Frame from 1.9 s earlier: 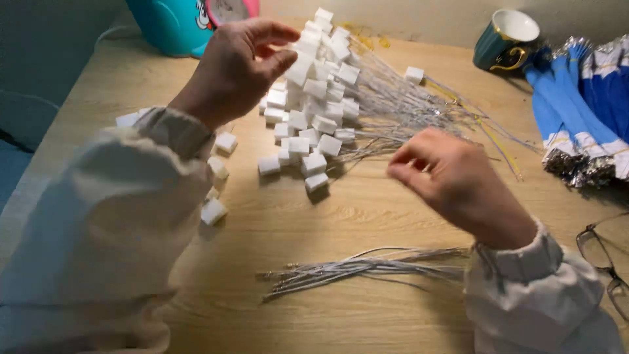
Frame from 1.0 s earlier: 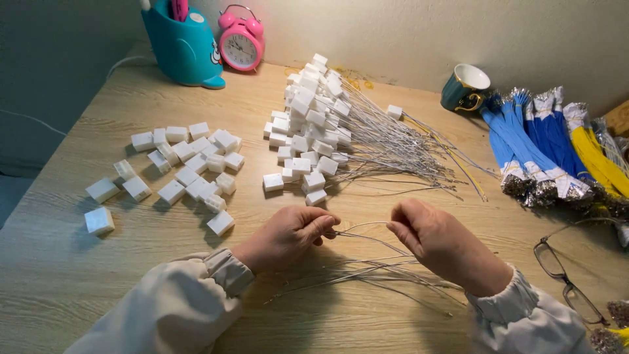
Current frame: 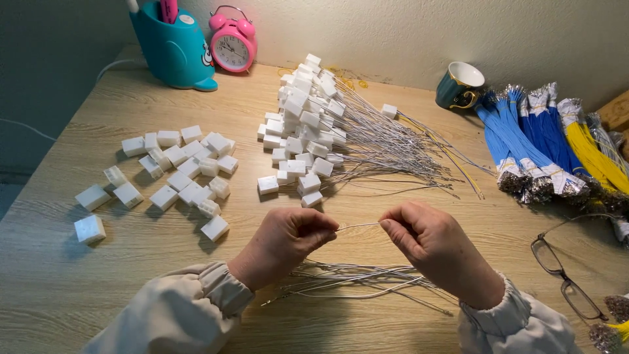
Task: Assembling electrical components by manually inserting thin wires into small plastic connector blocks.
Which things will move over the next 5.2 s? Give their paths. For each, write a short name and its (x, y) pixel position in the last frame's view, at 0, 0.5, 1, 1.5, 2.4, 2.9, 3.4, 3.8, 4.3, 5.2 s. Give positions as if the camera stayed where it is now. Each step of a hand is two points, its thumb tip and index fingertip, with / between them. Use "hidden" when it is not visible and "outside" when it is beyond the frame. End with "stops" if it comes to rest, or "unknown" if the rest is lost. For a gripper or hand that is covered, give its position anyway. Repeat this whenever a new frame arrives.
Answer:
white plastic connector block: (214, 228) (214, 228) (216, 227) (219, 226) (321, 171) (321, 153) (330, 160) (334, 164) (336, 164) (341, 166)
thin grey wire with metal terminals: (381, 223) (443, 189) (391, 214) (398, 199) (402, 189) (402, 174) (405, 169) (406, 172) stops
left hand: (335, 237)/(338, 230) (325, 233)/(328, 214) (283, 221)/(282, 203) (222, 241)/(213, 223) (318, 163)/(317, 159) (315, 148)/(321, 140) (324, 155)/(326, 147) (322, 155)/(329, 146) (327, 157)/(333, 146) (331, 159)/(336, 148)
right hand: (385, 225)/(386, 230) (444, 212)/(448, 186) (364, 222)/(361, 215) (378, 202)/(376, 199) (362, 176)/(365, 185) (357, 153)/(358, 162) (359, 152)/(360, 156) (362, 154)/(363, 162) (366, 156)/(367, 168) (362, 160)/(362, 163)

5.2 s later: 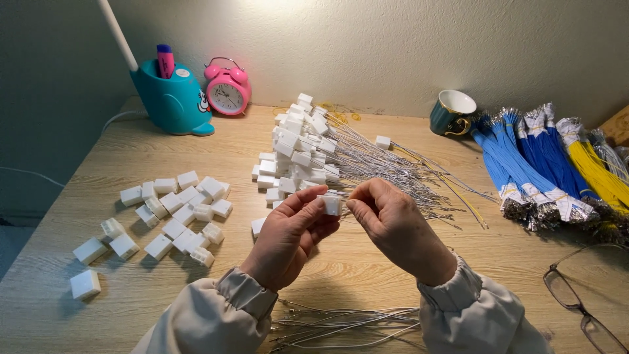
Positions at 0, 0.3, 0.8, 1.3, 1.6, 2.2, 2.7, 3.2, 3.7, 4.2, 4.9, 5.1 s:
white plastic connector block: (332, 205) (333, 209) (325, 197) (290, 125) hidden hidden hidden hidden hidden hidden hidden hidden
white plastic connector block: (201, 257) (201, 257) (201, 257) (201, 257) (201, 257) (201, 257) (201, 257) (201, 257) (203, 260) (239, 248) (311, 197) (309, 196)
thin grey wire with metal terminals: (396, 214) (395, 215) (392, 204) (363, 156) hidden hidden hidden hidden hidden hidden hidden hidden
thin grey wire with metal terminals: hidden hidden hidden hidden hidden (340, 316) (339, 298) (363, 283) (366, 258) (376, 223) (384, 207) (380, 211)
left hand: (320, 201)/(326, 188) (322, 203)/(329, 191) (315, 190)/(319, 176) (300, 120)/(298, 113) (268, 147)/(267, 132) (285, 307)/(277, 301) (292, 299)/(286, 301) (312, 303)/(310, 289) (193, 270)/(206, 243) (237, 260)/(236, 245) (310, 202)/(313, 180) (309, 195)/(314, 179)
right hand: (351, 201)/(351, 204) (350, 203)/(351, 206) (352, 198)/(348, 198) (394, 181)/(396, 168) (337, 271)/(342, 268) (330, 324)/(338, 312) (345, 306)/(346, 304) (365, 295)/(358, 271) (344, 266)/(337, 258) (355, 231)/(348, 224) (349, 208)/(345, 199) (347, 206)/(346, 205)

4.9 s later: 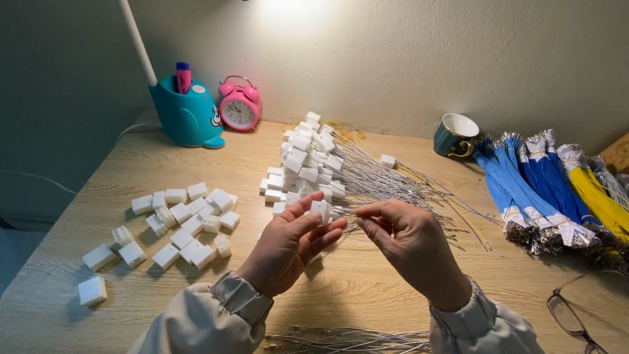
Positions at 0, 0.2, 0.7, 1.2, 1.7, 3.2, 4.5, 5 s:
white plastic connector block: (320, 211) (318, 211) (321, 211) (328, 214) (331, 217) (338, 227) hidden hidden
left hand: (320, 216)/(323, 194) (320, 209)/(324, 194) (312, 204)/(315, 200) (319, 210)/(326, 199) (320, 213)/(326, 201) (328, 220)/(336, 211) (311, 205)/(323, 186) (315, 272)/(324, 264)
right hand: (359, 223)/(355, 214) (357, 221)/(356, 221) (360, 220)/(362, 220) (361, 216)/(363, 217) (365, 223)/(363, 226) (361, 226)/(359, 230) (344, 315)/(356, 310) (360, 307)/(371, 306)

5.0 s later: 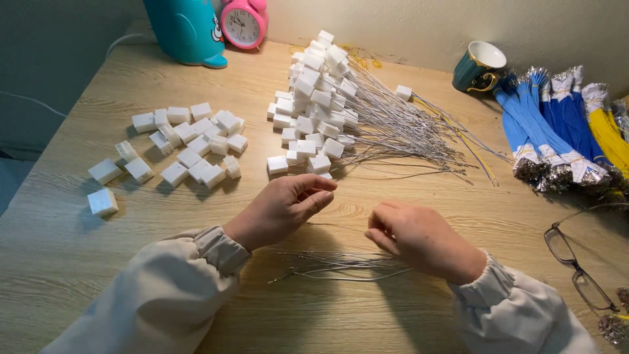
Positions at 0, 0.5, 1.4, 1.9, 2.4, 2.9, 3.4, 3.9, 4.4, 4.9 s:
white plastic connector block: (232, 167) (232, 167) (232, 167) (232, 167) (236, 162) (240, 157) (331, 147) (334, 157) stops
thin grey wire with metal terminals: (371, 233) (383, 216) (393, 196) (387, 205) (392, 171) (397, 175) (405, 157) (402, 150) (403, 157) (406, 158)
left hand: (329, 196)/(337, 189) (320, 196)/(329, 190) (324, 188)/(324, 167) (326, 194)/(324, 177) (247, 168)/(240, 134) (250, 170)/(247, 145) (326, 159)/(324, 139) (319, 157)/(325, 147) stops
right hand: (369, 232)/(381, 232) (385, 220)/(387, 226) (330, 186)/(326, 186) (331, 199)/(328, 203) (381, 177)/(376, 175) (387, 178)/(383, 179) (385, 156)/(383, 158) (382, 153)/(383, 161) (386, 156)/(388, 167) (387, 156)/(391, 168)

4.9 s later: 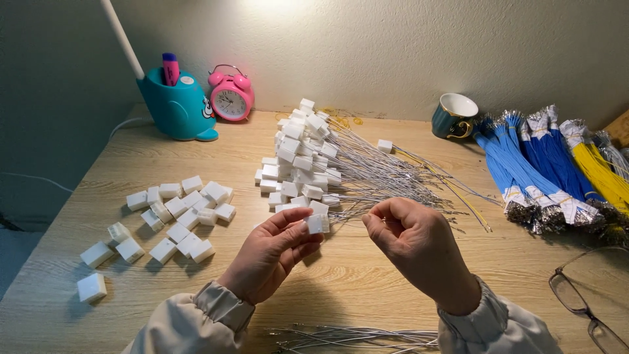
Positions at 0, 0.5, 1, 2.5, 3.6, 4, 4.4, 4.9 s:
white plastic connector block: (317, 224) (320, 227) (321, 228) (321, 232) (325, 233) stops
thin grey wire with metal terminals: (384, 219) (384, 226) (382, 225) (382, 228) (383, 230) (381, 232) (377, 234) (376, 235)
left hand: (305, 226)/(309, 214) (306, 229)/(313, 215) (306, 229)/(313, 216) (312, 231)/(317, 221) stops
right hand: (366, 220)/(372, 230) (363, 223)/(369, 234) (354, 225)/(359, 232) (355, 228)/(357, 234) (355, 230)/(356, 239) (348, 232)/(349, 239) (347, 235)/(349, 243) (340, 234)/(342, 234)

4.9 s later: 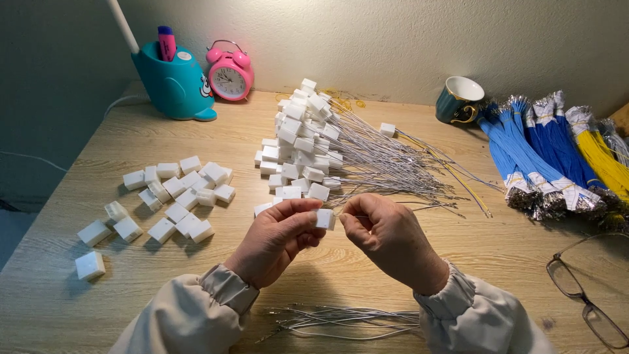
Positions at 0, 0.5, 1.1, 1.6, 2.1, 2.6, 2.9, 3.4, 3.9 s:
white plastic connector block: (325, 219) (326, 220) (323, 213) (300, 104) hidden hidden hidden hidden hidden
thin grey wire with metal terminals: (378, 218) (378, 218) (378, 213) (371, 130) hidden hidden hidden hidden hidden
thin grey wire with metal terminals: hidden hidden hidden hidden hidden (363, 298) (369, 280) (424, 240) (463, 209)
left hand: (315, 216)/(321, 204) (317, 217)/(322, 205) (316, 211)/(321, 197) (302, 108)/(307, 95) (232, 172)/(239, 160) (233, 192)/(230, 197) (229, 197)/(235, 192) (225, 170)/(221, 155) (231, 161)/(235, 145)
right hand: (342, 217)/(344, 217) (341, 217)/(340, 215) (347, 209)/(344, 210) (401, 146)/(399, 146) (348, 291)/(355, 288) (341, 294)/(346, 293) (349, 280)/(354, 280) (414, 248)/(399, 237) (444, 213)/(438, 206)

